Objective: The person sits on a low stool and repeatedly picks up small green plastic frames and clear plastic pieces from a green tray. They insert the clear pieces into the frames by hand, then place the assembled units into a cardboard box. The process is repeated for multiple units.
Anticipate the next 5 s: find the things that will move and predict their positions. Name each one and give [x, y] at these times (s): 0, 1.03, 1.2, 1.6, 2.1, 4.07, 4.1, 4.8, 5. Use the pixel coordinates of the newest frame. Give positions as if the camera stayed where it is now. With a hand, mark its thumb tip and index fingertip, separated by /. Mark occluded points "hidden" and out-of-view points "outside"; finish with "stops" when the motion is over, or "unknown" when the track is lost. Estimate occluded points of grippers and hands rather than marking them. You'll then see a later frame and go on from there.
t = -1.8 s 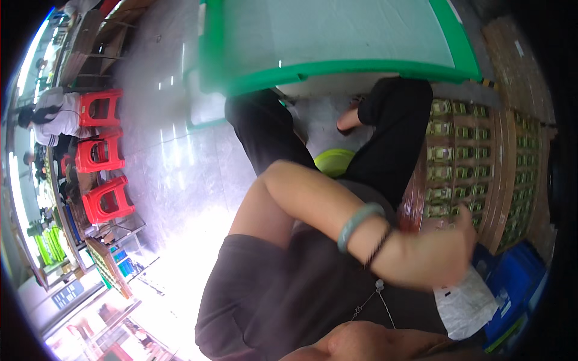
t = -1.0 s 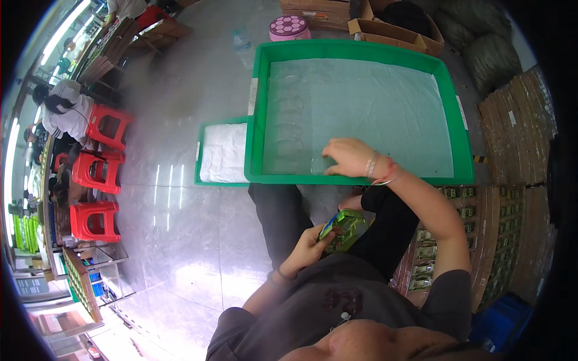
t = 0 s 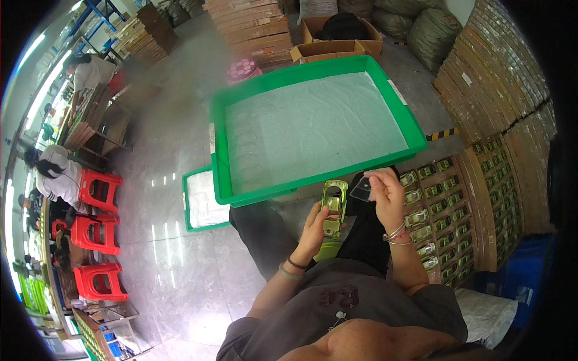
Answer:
green toy car shell: [333, 208] [331, 197] [332, 199] [327, 199] [327, 200] [329, 208] [330, 208] [422, 288] [422, 288]
clear plastic window piece: [361, 189] [335, 194] [334, 194] [329, 193] [329, 194] hidden hidden hidden hidden
left hand: [326, 206]/[333, 202] [312, 197]/[330, 189] [313, 197]/[330, 190] [310, 197]/[327, 189] [312, 199]/[330, 193] [334, 203]/[333, 206] [336, 203]/[335, 206] [349, 224]/[351, 222] [348, 225]/[349, 224]
right hand: [371, 180]/[368, 174] [341, 189]/[340, 181] [341, 187]/[338, 179] [335, 185]/[328, 177] [335, 186]/[323, 176] [339, 203]/[343, 204] [340, 204]/[345, 205] [425, 288]/[427, 292] [423, 298]/[426, 297]

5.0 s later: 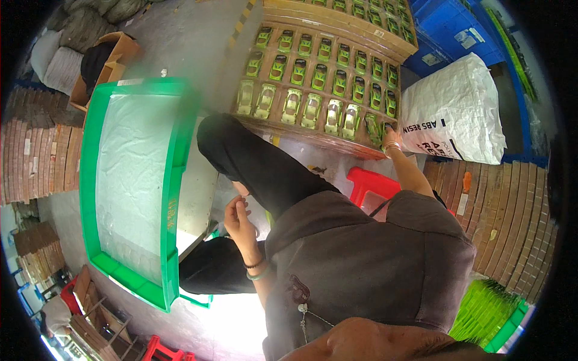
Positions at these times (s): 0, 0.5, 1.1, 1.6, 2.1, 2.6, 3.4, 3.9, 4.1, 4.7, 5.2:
green toy car shell: [389, 130] [394, 116] [220, 255] [211, 271] [204, 255] [210, 241] [207, 244] stops
clear plastic window piece: hidden hidden hidden hidden [136, 214] [199, 251] [201, 239] [198, 234] [197, 238] [199, 237] hidden
left hand: [239, 202]/[240, 196] [241, 215]/[239, 209] [225, 259]/[215, 247] [222, 266]/[220, 261] [213, 256]/[208, 243] [207, 256]/[215, 229] [207, 255]/[213, 227] [203, 252]/[208, 226] stops
right hand: [385, 133]/[387, 129] [392, 115]/[394, 108] [168, 250]/[169, 251] [119, 210]/[113, 206] [130, 223]/[132, 221] [197, 232]/[187, 235] [196, 233]/[191, 232] [191, 228]/[186, 227] [190, 229]/[184, 230] [189, 228]/[182, 230] [198, 227]/[183, 231]

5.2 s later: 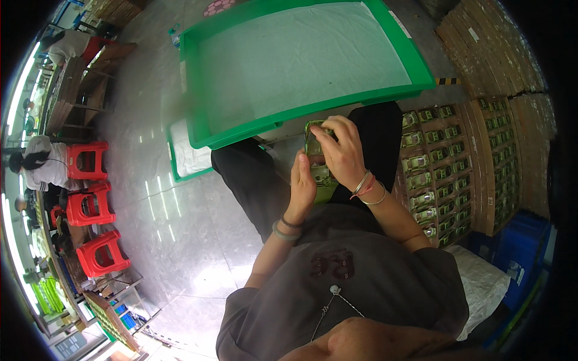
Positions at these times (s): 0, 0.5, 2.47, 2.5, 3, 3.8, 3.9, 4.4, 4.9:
left hand: [303, 152]/[318, 149] [314, 153]/[317, 154] [319, 162]/[322, 162] [318, 162]/[322, 162] [354, 165]/[350, 161] [332, 184]/[325, 183] stops
right hand: [324, 140]/[315, 128] [323, 150]/[324, 141] [431, 192]/[445, 192] [429, 191]/[445, 192] [396, 229]/[419, 226] [405, 262]/[424, 291] [405, 262]/[425, 292] [421, 262]/[433, 292] [392, 251]/[403, 281]

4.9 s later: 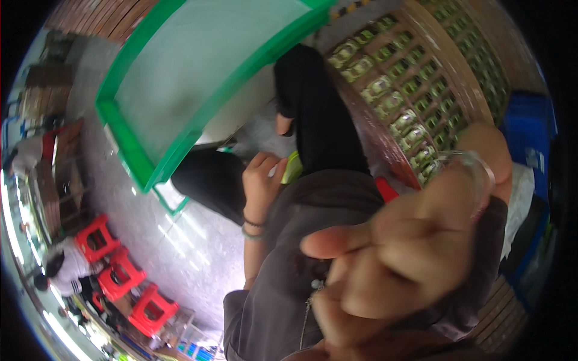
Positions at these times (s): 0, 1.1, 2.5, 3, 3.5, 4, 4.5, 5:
green toy car shell: [382, 56] [388, 55] [239, 146] [247, 137] [248, 141] [244, 134] [263, 131] [261, 131]
clear plastic window piece: hidden hidden [225, 126] [231, 133] [240, 131] hidden hidden hidden
left hand: [281, 160]/[277, 162] [294, 146]/[270, 122] [222, 160]/[248, 146] [225, 152]/[254, 134] [228, 149]/[258, 135] [237, 143]/[254, 133] [264, 134]/[269, 132] [261, 129]/[264, 132]
right hand: [312, 238]/[338, 273] [389, 48]/[384, 40] [234, 100]/[216, 99] [246, 124]/[230, 121] [241, 122]/[236, 117] [250, 130]/[231, 118] [263, 120]/[251, 111] [261, 120]/[253, 114]

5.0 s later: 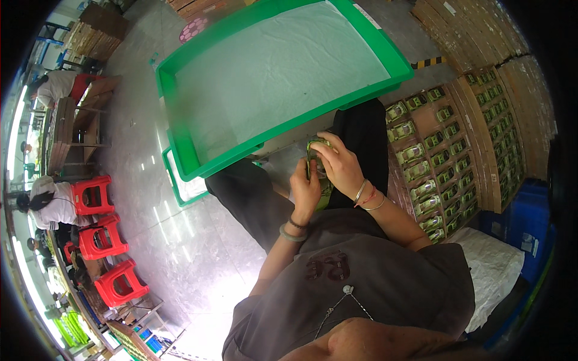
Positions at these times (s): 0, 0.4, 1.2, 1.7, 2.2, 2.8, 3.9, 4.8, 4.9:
green toy car shell: [317, 164] [317, 161] [377, 140] [424, 123] hidden hidden [427, 119] stops
green toy car shell: [416, 101] [416, 101] [416, 101] [416, 101] [421, 99] [292, 180] [269, 177] [287, 179] [292, 178]
clear plastic window piece: hidden hidden hidden hidden hidden hidden [262, 160] [281, 170] hidden
left hand: [313, 161]/[313, 165] [312, 159]/[313, 162] [361, 161]/[354, 136] [290, 181]/[293, 179] [301, 186]/[301, 183] [290, 181]/[286, 162] [251, 185]/[273, 173] [272, 183]/[288, 170] [282, 182]/[290, 171]
right hand: [320, 155]/[316, 147] [320, 155]/[323, 155] [385, 136]/[386, 133] [422, 119]/[427, 119] [424, 101]/[429, 96] [287, 166]/[278, 168] [276, 145]/[267, 139] [288, 162]/[278, 155] [295, 164]/[285, 155]

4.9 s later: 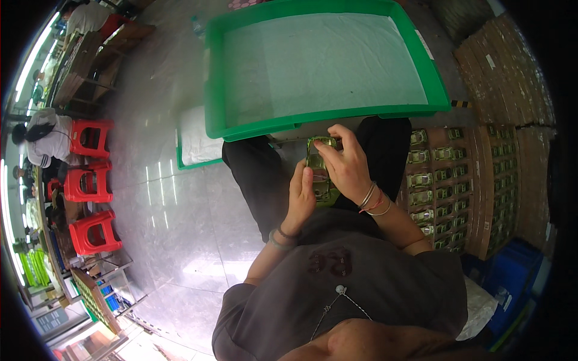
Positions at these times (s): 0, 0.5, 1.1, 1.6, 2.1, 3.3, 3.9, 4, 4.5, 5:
green toy car shell: [320, 166] [323, 159] [325, 157] [396, 167] [433, 131] hidden hidden hidden hidden hidden
green toy car shell: [443, 175] [443, 175] [443, 175] [443, 175] [443, 175] [321, 178] [300, 174] [304, 171] [310, 170] [308, 165]
clear plastic window piece: hidden hidden hidden hidden hidden hidden hidden hidden [276, 84] [301, 64]
left hand: [309, 167]/[317, 159] [318, 156]/[319, 156] [328, 156]/[328, 154] [378, 179]/[377, 165] [317, 172]/[319, 171] [315, 180]/[319, 171] [287, 186]/[289, 183] [288, 182]/[290, 178] [301, 178]/[306, 172] [297, 171]/[305, 166]
right hand: [327, 153]/[321, 141] [329, 152]/[331, 141] [335, 157]/[340, 159] [403, 163]/[402, 162] [432, 151]/[433, 154] [319, 118]/[313, 119] [245, 33]/[244, 32] [249, 26]/[246, 27] [283, 85]/[272, 81] [293, 61]/[292, 63]

